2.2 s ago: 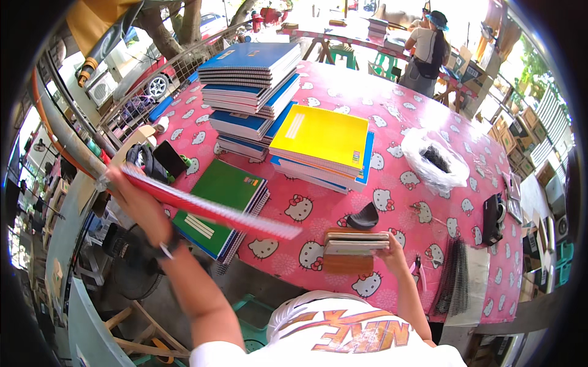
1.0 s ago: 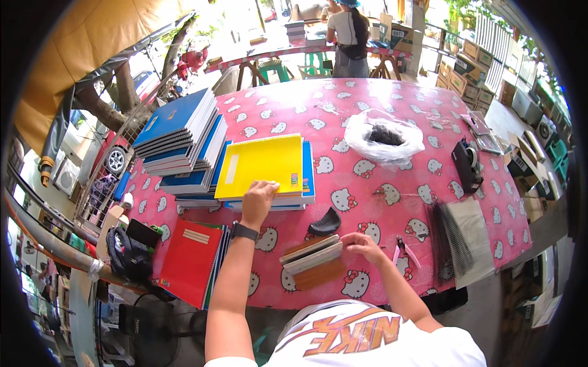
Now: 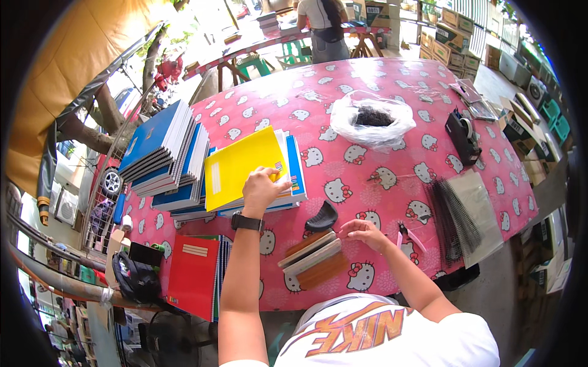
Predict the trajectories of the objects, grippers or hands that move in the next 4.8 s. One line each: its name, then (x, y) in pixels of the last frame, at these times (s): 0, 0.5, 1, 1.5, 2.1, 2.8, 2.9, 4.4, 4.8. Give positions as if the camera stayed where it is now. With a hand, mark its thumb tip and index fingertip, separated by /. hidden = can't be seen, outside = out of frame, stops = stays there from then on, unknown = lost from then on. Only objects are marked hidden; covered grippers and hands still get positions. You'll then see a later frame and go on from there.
yellow notebook: (244, 167) (244, 167) (244, 168) (301, 218) (287, 214) (304, 231) (303, 232) (290, 257) (302, 255)
left hand: (289, 183)/(276, 174) (285, 181)/(275, 176) (277, 177)/(271, 175) (338, 259)/(340, 251) (259, 259)/(251, 248) (272, 267)/(265, 258) (274, 266)/(266, 257) (225, 250)/(230, 243) (306, 260)/(274, 242)
right hand: (349, 235)/(342, 228) (349, 235)/(343, 229) (350, 234)/(343, 228) (342, 207)/(330, 201) (346, 226)/(339, 213) (352, 218)/(347, 210) (352, 218)/(348, 210) (341, 235)/(334, 234) (425, 204)/(432, 200)

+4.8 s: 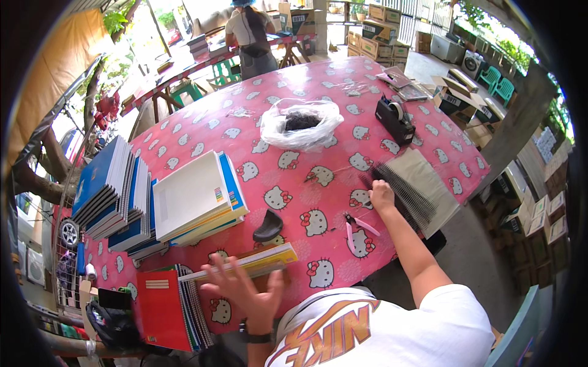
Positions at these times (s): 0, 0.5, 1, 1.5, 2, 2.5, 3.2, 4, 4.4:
yellow notebook: (250, 264) (228, 270) (229, 267) (228, 270) (228, 270) (229, 270) (229, 271) (225, 269) (227, 266)
curved black rubber piece: (268, 228) (268, 228) (268, 228) (268, 228) (268, 228) (268, 228) (268, 228) (272, 219) (321, 254)
black spiral binding coil: hidden (380, 175) (324, 227) (322, 227) (322, 230) (319, 236) (326, 245) (323, 248) (336, 249)
left hand: (256, 269)/(220, 257) (292, 246)/(278, 237) (282, 253)/(282, 247) (283, 255)/(283, 249) unknown
right hand: (368, 191)/(373, 186) (365, 178)/(367, 175) (308, 240)/(296, 234) (306, 243)/(298, 237) (309, 242)/(301, 239) (308, 245)/(294, 242) (311, 255)/(294, 249) (277, 228)/(274, 209) (340, 262)/(318, 255)

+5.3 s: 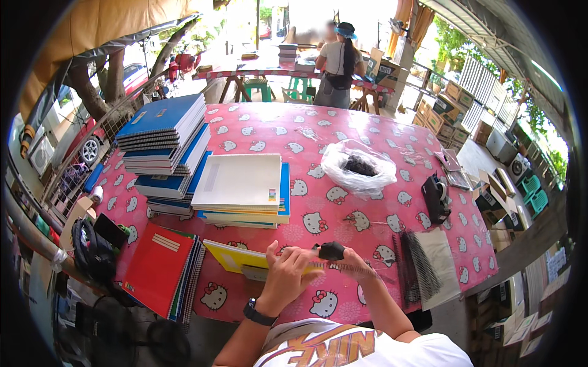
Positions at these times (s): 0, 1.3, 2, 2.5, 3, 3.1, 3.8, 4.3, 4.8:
yellow notebook: (257, 260) (267, 268) (266, 270) (261, 265) (261, 265) (260, 264) (266, 264) (270, 268) (292, 270)
curved black rubber piece: (330, 251) (311, 251) (291, 250) (278, 251) (269, 254) (266, 245) (249, 235) (254, 237) (340, 247)
black spiral binding coil: (354, 268) (332, 266) (311, 270) (304, 266) (296, 267) (290, 265) (278, 257) (282, 261) (306, 266)
left hand: (317, 267)/(312, 267) (284, 269)/(268, 247) (268, 267)/(248, 245) (243, 257)/(215, 235) (221, 254)/(211, 238) (217, 254)/(208, 239) (221, 249)/(216, 236) (229, 250)/(222, 236) (249, 250)/(251, 238)
right hand: (347, 251)/(320, 246) (319, 253)/(305, 247) (297, 254)/(285, 248) (284, 252)/(273, 247) (278, 250)/(265, 245) (268, 252)/(262, 244) (257, 238)/(246, 236) (257, 239)/(247, 235) (344, 247)/(343, 230)

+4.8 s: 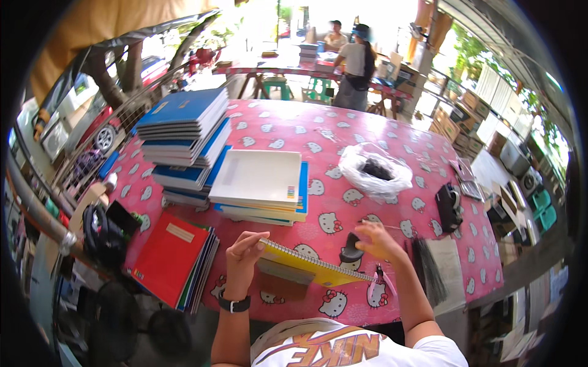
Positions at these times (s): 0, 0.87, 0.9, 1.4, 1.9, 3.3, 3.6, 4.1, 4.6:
yellow notebook: (308, 266) (314, 266) (313, 266) (294, 273) (163, 257) (173, 256) stops
white notebook: (257, 177) (257, 177) (257, 177) (257, 177) (257, 177) (264, 256) (292, 241) (291, 264) (287, 262)
black spiral binding coil: (320, 263) (341, 272) (340, 272) (302, 258) (138, 243) hidden hidden hidden hidden
left hand: (265, 244)/(267, 232) (294, 265)/(292, 257) (294, 266)/(292, 258) (286, 259)/(285, 253) (122, 273)/(122, 278) (231, 250)/(234, 242) (239, 246)/(237, 225) (242, 246)/(243, 231) (243, 247)/(245, 236)
right hand: (356, 248)/(357, 232) (298, 268)/(303, 256) (298, 269)/(303, 257) (303, 265)/(303, 245) (339, 238)/(338, 227) (319, 275)/(317, 270) (340, 266)/(337, 260) (329, 283)/(328, 273) (319, 291)/(316, 281)

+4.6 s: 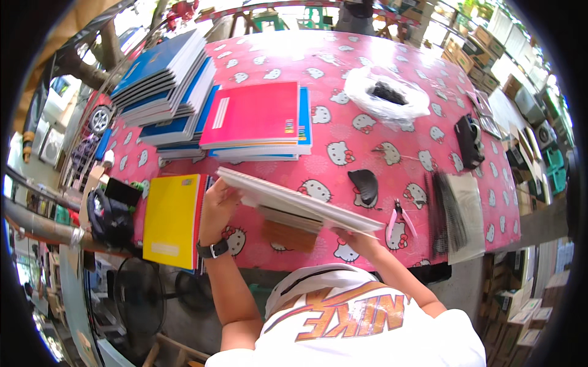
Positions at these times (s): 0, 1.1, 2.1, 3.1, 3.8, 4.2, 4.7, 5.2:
white notebook: (296, 203) (269, 203) (263, 201) (267, 206) (265, 204) (266, 205) (266, 200) (263, 201)
curved black rubber piece: (364, 185) (364, 185) (364, 185) (364, 185) (364, 185) (342, 190) (403, 212) (358, 190)
black spiral binding coil: hidden (439, 199) (370, 214) (378, 227) (377, 233) (373, 229) (380, 226) (378, 218)
left hand: (242, 195)/(242, 182) (345, 221)/(333, 201) (332, 221)/(336, 212) (325, 228)/(330, 225) (338, 229)/(335, 219) (340, 228)/(338, 218) (334, 224)/(335, 216) (336, 218)/(333, 212)
right hand: (334, 233)/(330, 222) (426, 189)/(431, 191) (354, 221)/(349, 209) (350, 225)/(345, 220) (356, 214)/(344, 191) (340, 205)/(345, 171) (424, 214)/(380, 209) (379, 189)/(356, 180)

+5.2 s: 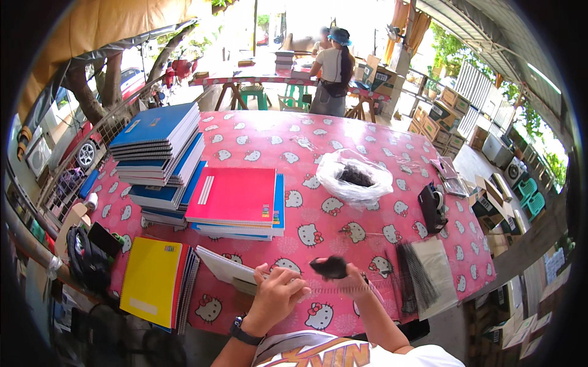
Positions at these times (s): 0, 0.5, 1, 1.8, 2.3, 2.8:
white notebook: (243, 273) (236, 275) (252, 276) (270, 288) stops
curved black rubber piece: (329, 267) (310, 281) (301, 268) (305, 266) (294, 267) (286, 268)
black spiral binding coil: (347, 290) (348, 299) (328, 287) (326, 291) (304, 285) (298, 285)
left hand: (308, 291)/(306, 285) (294, 294)/(286, 286) (291, 289)/(278, 276) (281, 286)/(265, 268) (261, 274)/(224, 246) (229, 267)/(214, 245)
right hand: (347, 265)/(327, 258) (327, 277)/(311, 273) (324, 276)/(307, 273) (309, 277)/(302, 265) (300, 274)/(287, 265) (287, 272)/(279, 261)

